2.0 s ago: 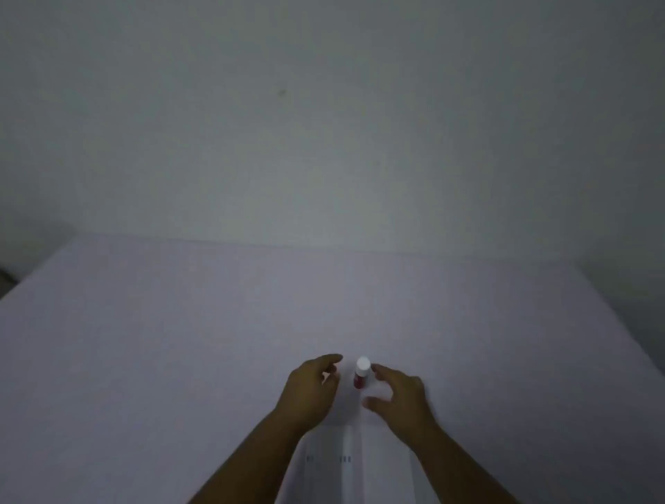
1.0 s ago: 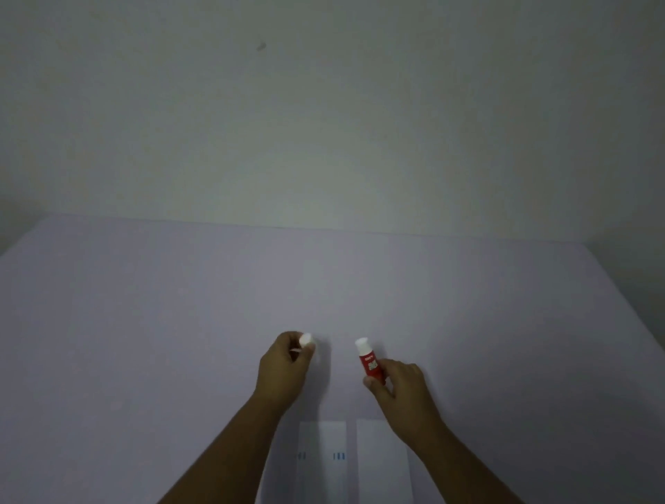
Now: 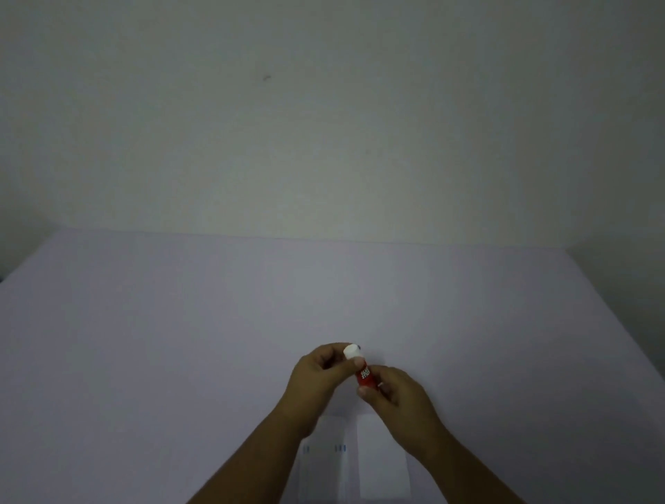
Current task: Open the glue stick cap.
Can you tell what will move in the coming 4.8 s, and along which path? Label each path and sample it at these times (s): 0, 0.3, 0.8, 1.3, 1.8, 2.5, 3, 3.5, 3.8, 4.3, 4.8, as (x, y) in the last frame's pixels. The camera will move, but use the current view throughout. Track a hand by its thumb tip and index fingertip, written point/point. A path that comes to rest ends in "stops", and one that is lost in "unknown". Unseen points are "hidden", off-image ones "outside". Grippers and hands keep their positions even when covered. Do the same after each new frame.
red and white glue stick: (362, 370) (366, 372) (378, 381) (387, 386) (382, 381) (386, 382) (387, 382) (384, 381) (383, 382) (382, 387) (363, 435)
left hand: (359, 359)/(359, 349) (354, 352)/(357, 347) (363, 356)/(367, 347) (372, 357)/(373, 347) (369, 354)/(370, 345) (372, 352)/(373, 346) (373, 350)/(374, 344) (371, 352)/(374, 346) (371, 349)/(374, 345) (367, 373)/(370, 357) (315, 488)/(308, 414)
right hand: (357, 385)/(355, 370) (372, 402)/(373, 387) (402, 397)/(373, 412) (415, 394)/(383, 443) (408, 390)/(376, 423) (411, 390)/(383, 435) (410, 386)/(376, 428) (404, 393)/(369, 414) (406, 397)/(372, 430) (396, 397)/(379, 396) (374, 442)/(365, 425)

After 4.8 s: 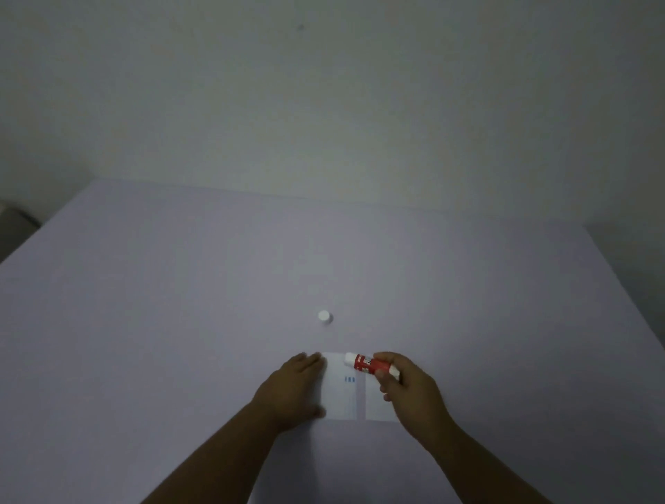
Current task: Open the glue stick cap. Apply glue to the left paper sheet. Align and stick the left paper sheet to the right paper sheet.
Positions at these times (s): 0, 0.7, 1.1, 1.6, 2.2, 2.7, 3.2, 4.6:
red and white glue stick: (371, 366) (344, 356) (337, 359) (346, 352) (341, 397) (346, 408) (347, 410) (387, 309)
right hand: (381, 370)/(374, 357) (353, 361)/(342, 349) (350, 359)/(337, 353) (355, 354)/(347, 346) (354, 399)/(341, 387) (363, 411)/(348, 402) (364, 412)/(349, 406) (378, 319)/(385, 314)

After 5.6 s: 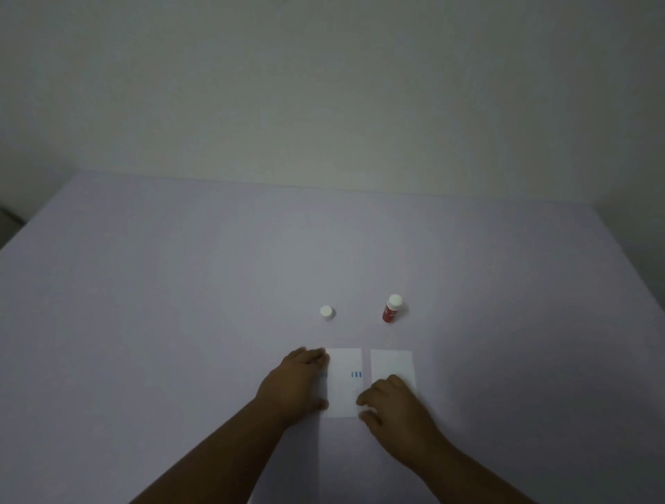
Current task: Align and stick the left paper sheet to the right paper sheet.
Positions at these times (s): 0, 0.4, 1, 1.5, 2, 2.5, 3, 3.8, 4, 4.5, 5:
printed paper sheet with blue marks: (342, 382) (342, 382) (341, 376) (343, 377) (345, 375) (348, 371) (372, 355) (396, 383) stops
left hand: (328, 401)/(325, 346) (328, 401)/(324, 346) (321, 382)/(317, 345) (318, 401)/(314, 379) (340, 397)/(320, 379) (334, 386)/(333, 382) (375, 387)/(375, 361) (367, 378)/(372, 390) stops
right hand: (363, 413)/(361, 408) (367, 426)/(372, 428) (369, 421)/(372, 423) (366, 413)/(370, 421) (363, 415)/(368, 420) (362, 394)/(362, 395) (382, 365)/(376, 368) (416, 379)/(416, 390) (414, 379)/(418, 394) (414, 380)/(419, 401) (414, 381)/(424, 401)

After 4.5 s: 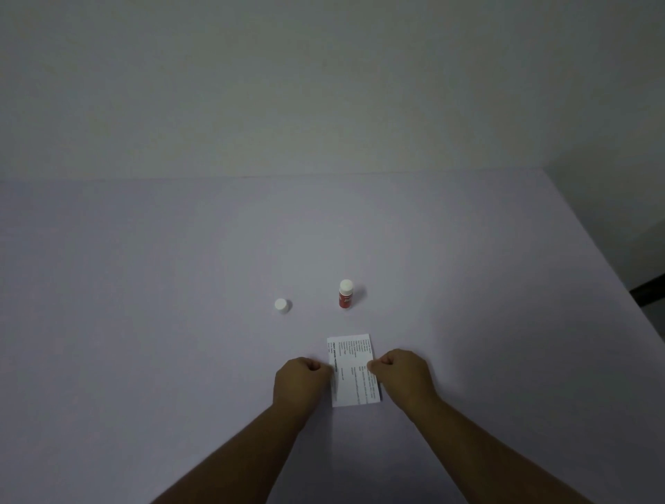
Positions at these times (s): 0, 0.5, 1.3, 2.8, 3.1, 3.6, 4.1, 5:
left hand: (323, 369)/(327, 383) (326, 367)/(329, 381) (328, 365)/(328, 377) (347, 389)/(339, 337) stops
right hand: (373, 363)/(379, 382) (374, 363)/(382, 382) (375, 363)/(375, 378) (349, 379)/(350, 350) (350, 407)/(348, 373) (371, 408)/(361, 379) (371, 378)/(363, 347) (369, 361)/(361, 333)

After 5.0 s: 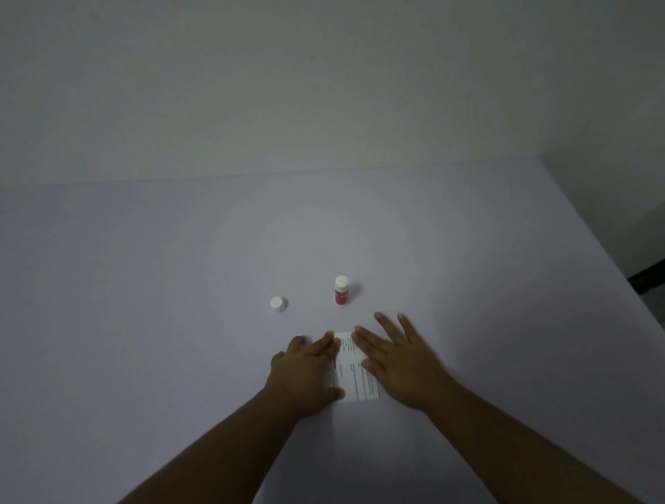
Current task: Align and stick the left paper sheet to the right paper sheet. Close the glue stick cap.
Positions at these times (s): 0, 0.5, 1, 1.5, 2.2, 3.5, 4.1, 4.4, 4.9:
red and white glue stick: (341, 291) (341, 291) (341, 291) (341, 291) (341, 291) (337, 287) (310, 294) (311, 287) (304, 275)
left hand: (343, 390)/(335, 333) (343, 391)/(335, 334) (341, 383)/(335, 336) (331, 356)/(339, 338) (336, 369)/(342, 335) (319, 283)/(309, 264) (307, 268)/(316, 270) (302, 261)/(307, 266) (293, 245)/(297, 252)
right hand: (366, 357)/(357, 329) (361, 362)/(355, 334) (368, 358)/(361, 329) (366, 352)/(357, 326) (351, 339)/(353, 320) (325, 302)/(329, 291) (318, 321)/(311, 310) (291, 323)/(312, 297) (317, 302)/(317, 300)

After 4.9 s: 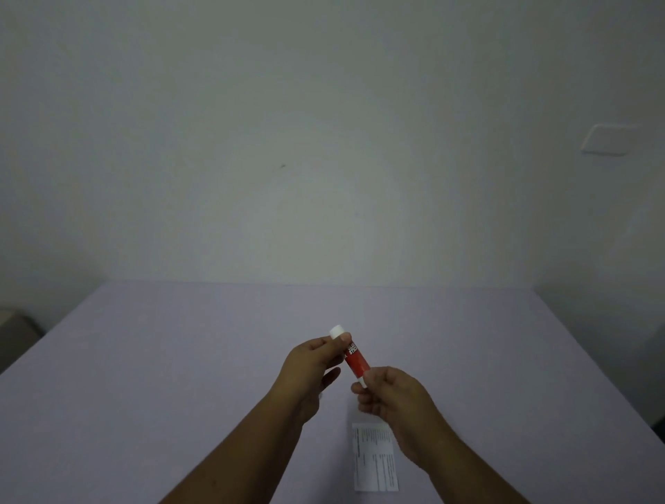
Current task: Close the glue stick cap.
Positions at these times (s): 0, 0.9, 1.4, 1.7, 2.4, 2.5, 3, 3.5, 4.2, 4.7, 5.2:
red and white glue stick: (352, 355) (363, 342) (363, 336) (364, 335) (364, 344) (363, 345) (372, 360) (359, 371) (362, 369) (371, 370) (370, 387)
white glue stick cap: (314, 392) (314, 392) (314, 392) (314, 392) (314, 392) (314, 392) (314, 392) (328, 363) (348, 348) (369, 348) (373, 376)
left hand: (347, 334)/(346, 341) (356, 316)/(354, 329) (355, 311)/(352, 324) (356, 311)/(351, 324) (360, 320)/(353, 331) (361, 323)/(353, 331) (315, 381)/(314, 364) (327, 361)/(327, 364) (349, 346)/(351, 343) (349, 343)/(349, 332) (337, 365)/(337, 366)
right hand: (361, 374)/(359, 375) (362, 363)/(377, 357) (377, 342)/(371, 347) (366, 349)/(375, 348) (362, 358)/(376, 349) (360, 359)/(367, 343) (372, 375)/(374, 369) (364, 383)/(364, 376) (367, 379)/(366, 370) (365, 384)/(368, 370) (364, 396)/(371, 391)

